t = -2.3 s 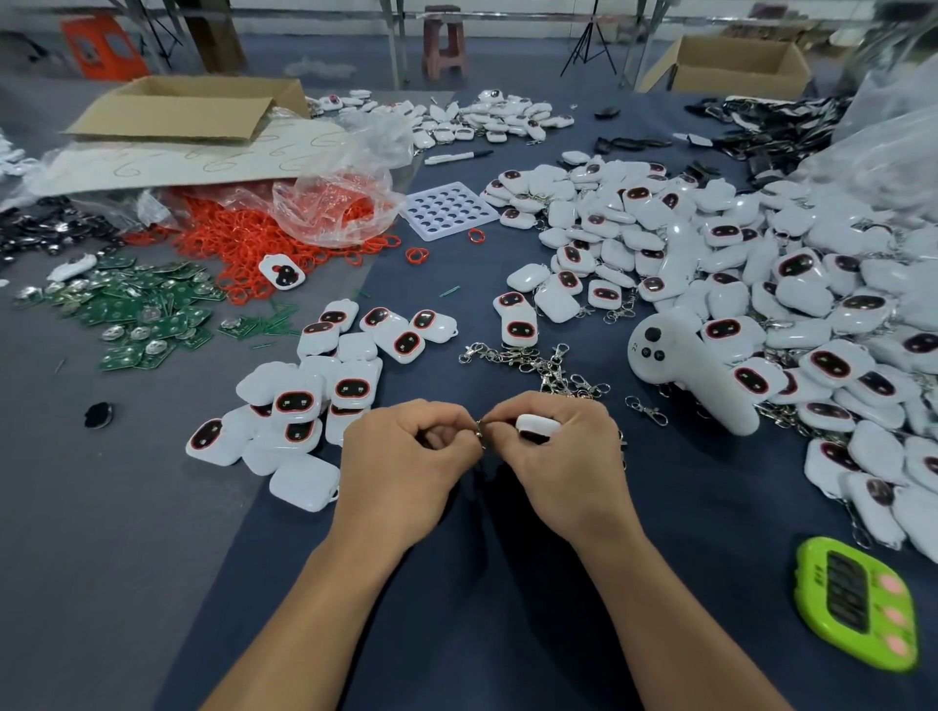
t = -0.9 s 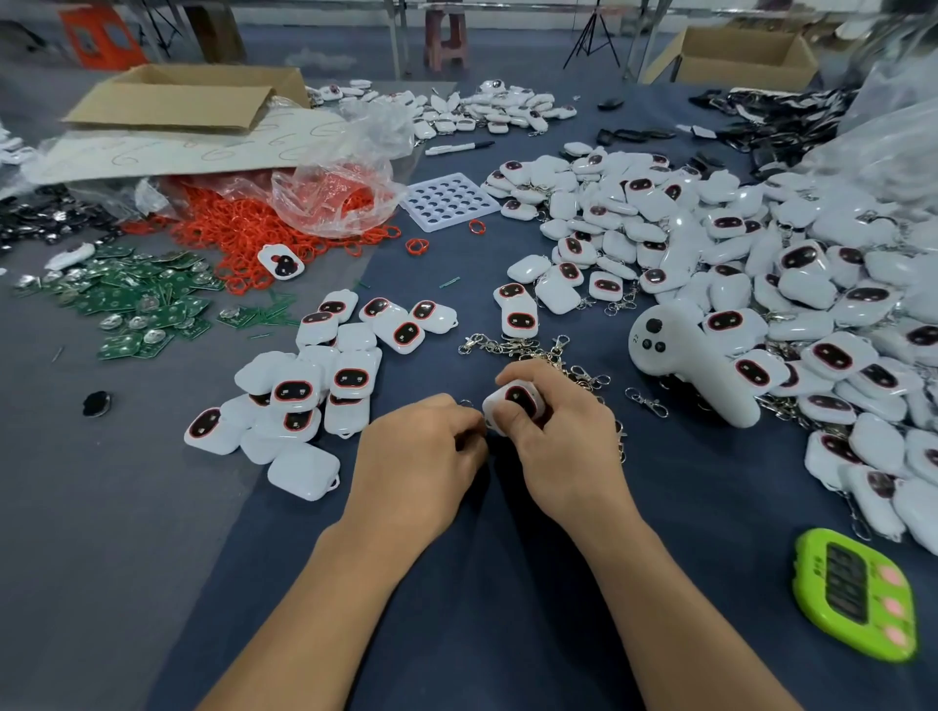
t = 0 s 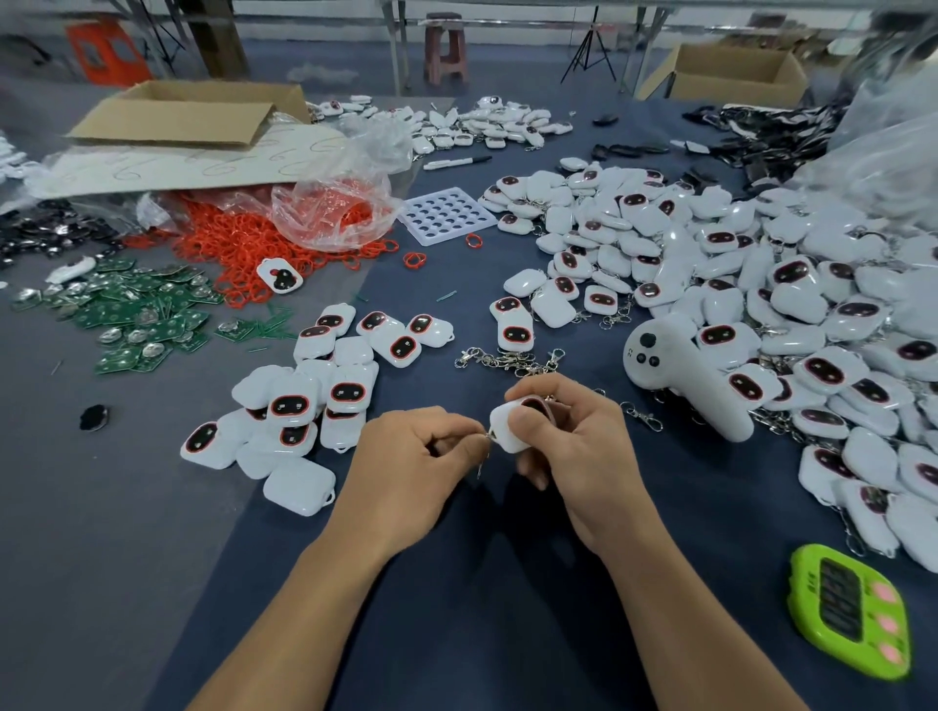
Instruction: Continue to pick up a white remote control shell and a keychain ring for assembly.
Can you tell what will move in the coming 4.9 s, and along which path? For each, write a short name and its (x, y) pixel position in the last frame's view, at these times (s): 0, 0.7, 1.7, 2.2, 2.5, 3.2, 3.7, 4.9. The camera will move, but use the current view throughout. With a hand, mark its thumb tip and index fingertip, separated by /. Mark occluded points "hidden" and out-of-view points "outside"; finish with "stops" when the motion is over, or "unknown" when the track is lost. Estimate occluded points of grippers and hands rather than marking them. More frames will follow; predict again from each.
white remote shell with red-black button panel: (520, 422) (512, 412) (505, 416) (503, 415) (503, 419) (499, 424) (526, 398) hidden
white remote shell with red-black button panel: (516, 331) (516, 331) (516, 331) (516, 331) (516, 331) (516, 331) (516, 331) (472, 398)
metal keychain ring with clasp: (482, 452) (483, 437) (468, 439) (470, 426) (473, 429) (469, 437) hidden hidden
left hand: (484, 439)/(493, 445) (479, 422)/(493, 437) (466, 419)/(483, 430) (469, 421)/(473, 446) (461, 437)/(454, 465) (457, 440)/(453, 468) (444, 428)/(456, 400) (450, 432)/(465, 394)
right hand: (512, 416)/(505, 406) (501, 408)/(498, 394) (504, 395)/(487, 411) (500, 400)/(486, 412) (495, 407)/(491, 423) (494, 410)/(484, 426) (517, 422)/(507, 399) (479, 411)/(455, 398)

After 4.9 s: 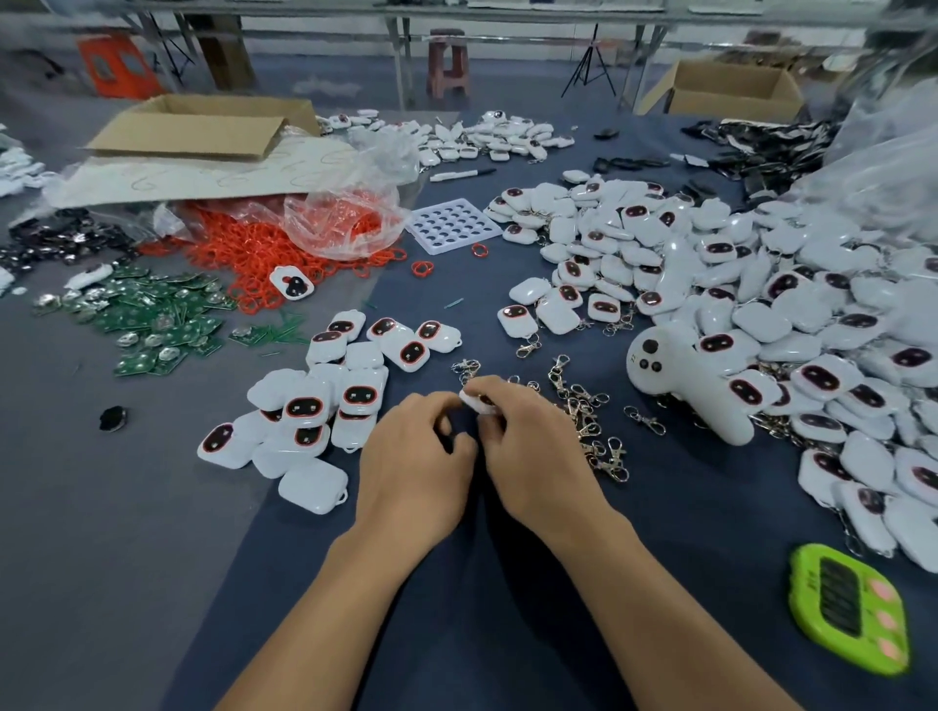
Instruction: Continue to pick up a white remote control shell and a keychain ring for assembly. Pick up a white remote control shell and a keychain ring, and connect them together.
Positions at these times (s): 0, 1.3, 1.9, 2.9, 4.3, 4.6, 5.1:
white remote shell with red-black button panel: hidden (542, 402) (537, 406) (534, 416) (535, 418) (536, 420) (533, 428)
white remote shell with red-black button panel: (479, 402) (442, 363) stops
metal keychain ring with clasp: hidden (480, 417) (485, 410) (482, 415) (491, 420) (492, 423) (493, 431)
left hand: (458, 434)/(473, 398) (462, 390)/(467, 404) (469, 393)/(480, 406) (479, 421)/(486, 412) (484, 437)/(496, 426) (487, 439)/(498, 428) (484, 449)/(500, 441)
right hand: (487, 414)/(463, 401) (520, 420)/(521, 383) (497, 408)/(495, 400) (492, 420)/(490, 419) (501, 440)/(495, 438) stops

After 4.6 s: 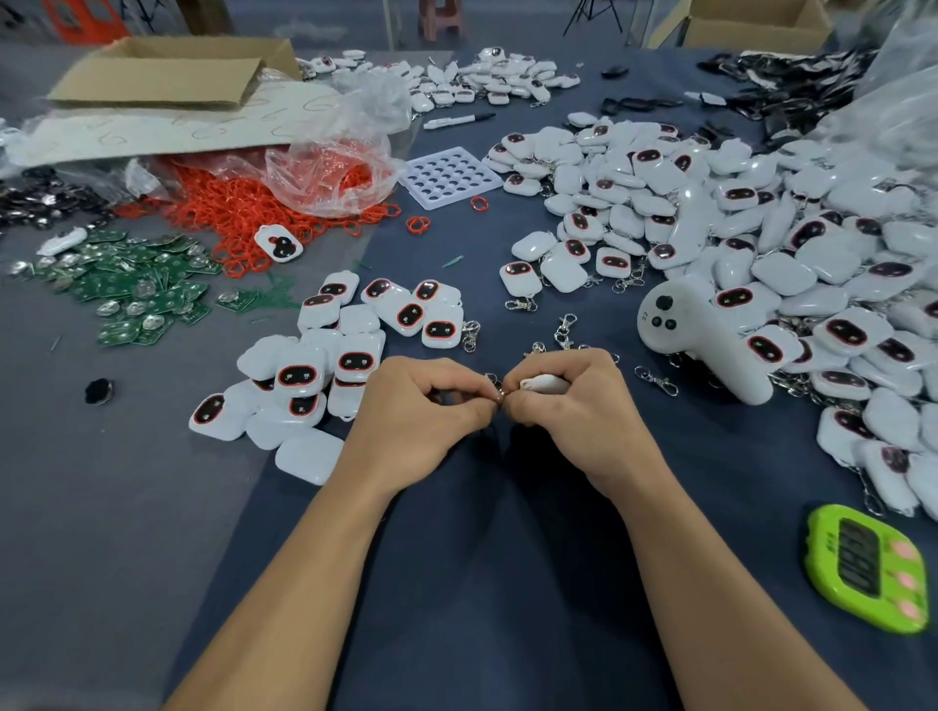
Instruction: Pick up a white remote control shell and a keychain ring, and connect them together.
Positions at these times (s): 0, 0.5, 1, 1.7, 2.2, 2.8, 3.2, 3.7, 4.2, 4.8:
white remote shell with red-black button panel: (544, 384) (540, 393) (526, 388) (522, 380) (526, 383) (518, 379) (519, 379) (519, 384) (527, 386) (521, 376)
left hand: (492, 405)/(503, 393) (489, 416)/(505, 407) (467, 397)/(478, 392) (479, 400)/(473, 406) (481, 404)/(483, 404) (485, 407)/(497, 403) (487, 409)/(503, 402) (488, 405)/(493, 407) (492, 406)/(500, 398) (494, 378)/(497, 386)
right hand: (509, 406)/(503, 405) (507, 413)/(500, 408) (513, 402)/(479, 382) (530, 381)/(518, 357) (515, 383)/(514, 373) (512, 378)/(498, 358) (517, 376)/(503, 356) (519, 379)/(499, 365) (531, 388)/(511, 370) (521, 376)/(506, 362)

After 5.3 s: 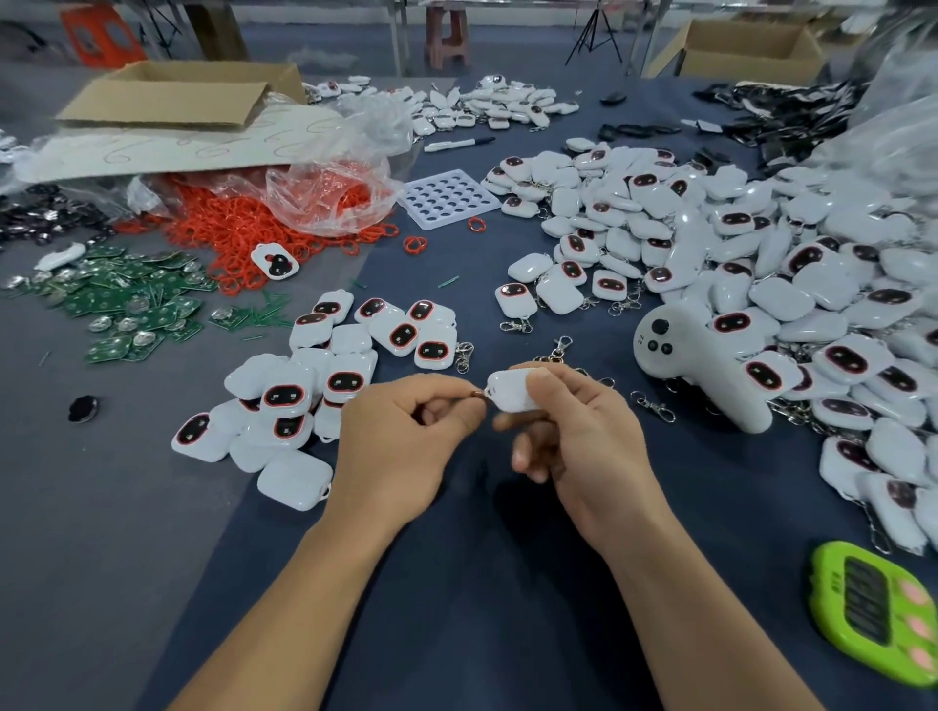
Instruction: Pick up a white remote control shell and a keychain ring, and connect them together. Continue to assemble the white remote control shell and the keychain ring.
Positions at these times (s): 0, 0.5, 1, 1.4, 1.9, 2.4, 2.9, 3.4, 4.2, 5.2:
white remote shell with red-black button panel: (344, 380) (344, 380) (344, 380) (344, 380) (344, 380) (344, 380) (344, 380) (344, 380) (344, 380) (420, 380)
left hand: (478, 404)/(487, 393) (465, 392)/(474, 396) (463, 394)/(476, 394) (462, 410)/(464, 432) (459, 400)/(469, 414) (459, 416)/(455, 440) (457, 402)/(458, 432) (477, 405)/(483, 429) (461, 399)/(466, 406) (408, 399)/(421, 349)
right hand: (525, 380)/(505, 384) (513, 391)/(506, 388) (509, 392)/(510, 393) (515, 395)/(509, 395) (509, 393)/(503, 398) (511, 401)/(509, 402) (513, 392)/(504, 395) (523, 387)/(512, 392) (509, 396)/(496, 392) (569, 372)/(554, 346)

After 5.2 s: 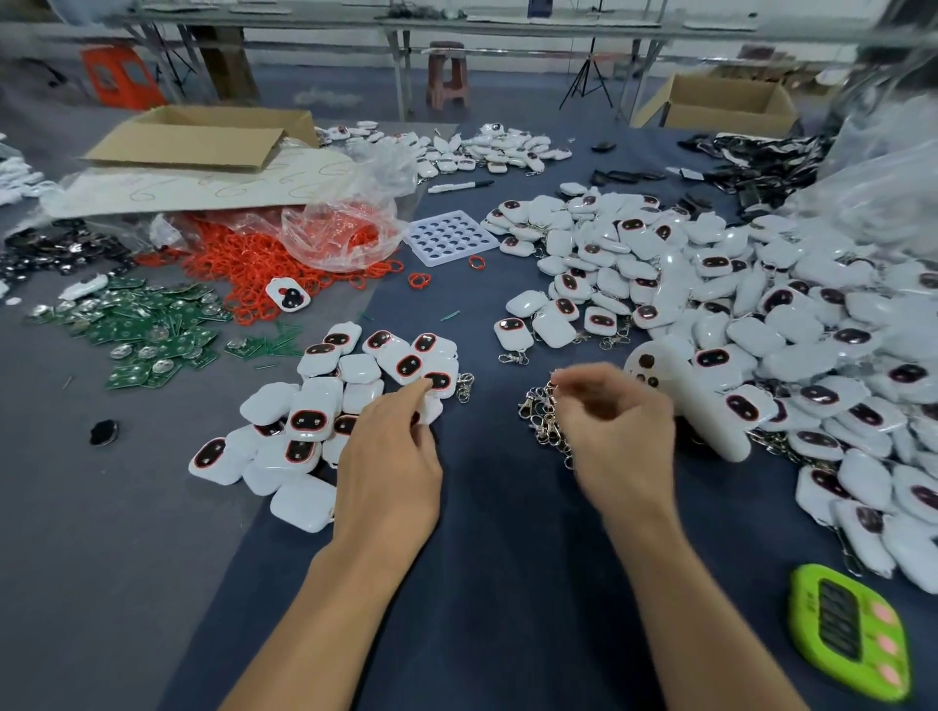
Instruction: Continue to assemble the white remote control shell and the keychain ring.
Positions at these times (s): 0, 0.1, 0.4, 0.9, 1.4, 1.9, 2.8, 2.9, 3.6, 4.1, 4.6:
white remote shell with red-black button panel: (425, 409) (429, 410) (434, 417) (456, 410) (522, 412) (513, 432) (493, 469) (496, 470) (496, 474) (507, 471) (511, 468)
metal keychain ring with clasp: hidden hidden hidden hidden hidden (451, 417) (485, 431) (479, 435) (465, 443) (474, 441) (477, 442)
left hand: (413, 426)/(425, 380) (421, 424)/(430, 382) (432, 423)/(424, 378) (469, 423)/(457, 373) (477, 445)/(485, 411) (435, 431)/(464, 403) (457, 442)/(490, 417) (459, 441)/(482, 424) (456, 437)/(463, 428) (461, 441)/(485, 422) (468, 450)/(481, 435)
right hand: (563, 403)/(549, 379) (529, 433)/(522, 393) (502, 448)/(477, 404) (470, 433)/(478, 378) (531, 417)/(527, 392) (520, 423)/(506, 412) (486, 440)/(481, 436) (494, 441)/(488, 447) (469, 453)/(470, 459) (482, 444)/(469, 440) (484, 436)/(473, 444)

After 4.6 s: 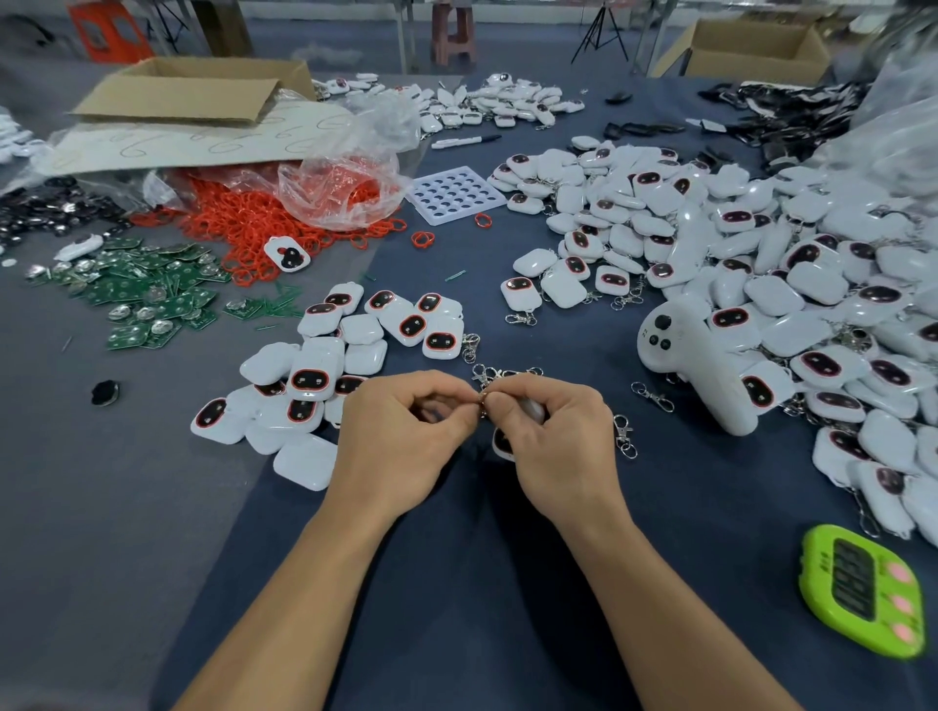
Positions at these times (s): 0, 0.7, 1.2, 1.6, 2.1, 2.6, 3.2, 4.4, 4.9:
white remote shell with red-black button panel: (517, 427) (504, 431) (493, 383) (507, 382) (510, 397) (511, 399) (511, 408) stops
metal keychain ring with clasp: (482, 402) (459, 399) hidden hidden hidden hidden (475, 402) (474, 411) (477, 413)
left hand: (474, 410)/(486, 394) (447, 402)/(457, 397) (424, 388)/(420, 389) (472, 424)/(468, 430) (481, 432)/(488, 425) (479, 428)/(490, 415) (474, 441)/(465, 447) (473, 398)/(480, 409) (472, 413)/(467, 435)
right hand: (490, 396)/(478, 403) (489, 391)/(474, 404) (487, 380)/(478, 343) (494, 396)/(493, 374) (512, 390)/(499, 372) (514, 392)/(495, 374) (513, 400)/(492, 389) (516, 400)/(499, 383) (518, 395)/(504, 383)

